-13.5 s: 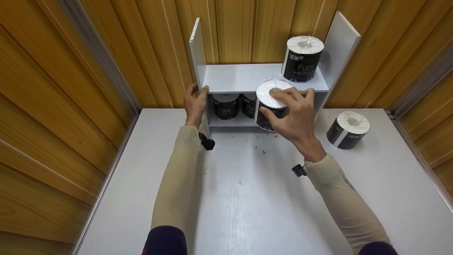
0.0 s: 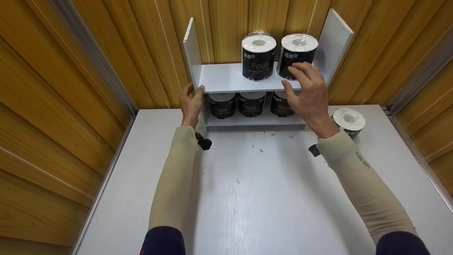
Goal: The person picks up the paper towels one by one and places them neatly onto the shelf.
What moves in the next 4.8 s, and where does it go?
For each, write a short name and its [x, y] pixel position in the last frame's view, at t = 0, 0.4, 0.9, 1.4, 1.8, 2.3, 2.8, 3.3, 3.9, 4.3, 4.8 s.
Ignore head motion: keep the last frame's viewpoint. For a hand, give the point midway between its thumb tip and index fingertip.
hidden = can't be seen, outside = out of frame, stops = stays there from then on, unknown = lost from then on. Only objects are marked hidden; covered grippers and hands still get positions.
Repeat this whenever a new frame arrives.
right hand: [289, 76] [299, 79] [313, 81] [326, 82] [337, 86] [349, 95] [353, 104] [357, 110] [354, 119] [352, 126] [353, 130]

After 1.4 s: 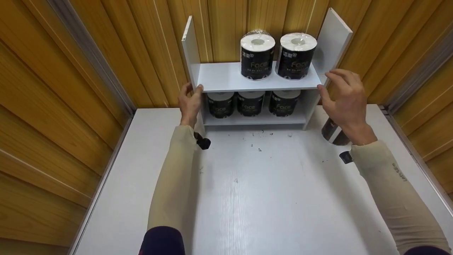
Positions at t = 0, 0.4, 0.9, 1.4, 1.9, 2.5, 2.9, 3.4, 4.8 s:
right hand: [324, 81] [336, 85] [347, 94] [351, 103] [355, 109] [352, 118] [350, 125] [351, 129] [344, 129]

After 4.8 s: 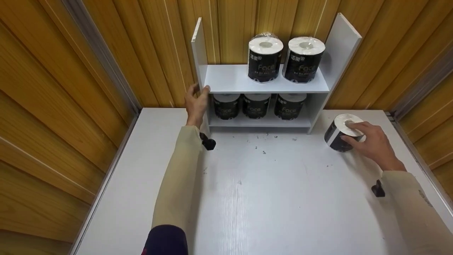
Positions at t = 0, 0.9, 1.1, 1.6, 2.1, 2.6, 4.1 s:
black-wrapped paper roll: [345, 132] [344, 133] [346, 133] [347, 131] [346, 128] [346, 128] [336, 128]
right hand: [349, 134] [349, 134] [351, 134] [352, 131] [351, 130] [350, 129] [341, 129]

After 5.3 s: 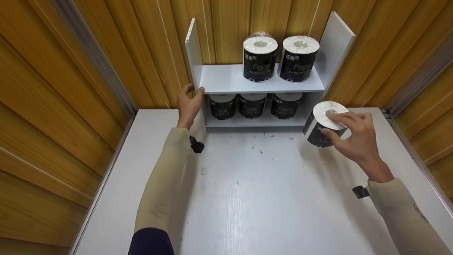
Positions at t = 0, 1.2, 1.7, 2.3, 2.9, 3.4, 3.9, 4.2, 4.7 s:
black-wrapped paper roll: [326, 124] [309, 120] [304, 118] [299, 116] [290, 113] [285, 111] [279, 110] [275, 108] [269, 105]
right hand: [330, 126] [311, 122] [307, 120] [302, 118] [292, 115] [286, 112] [279, 111] [276, 108] [267, 106]

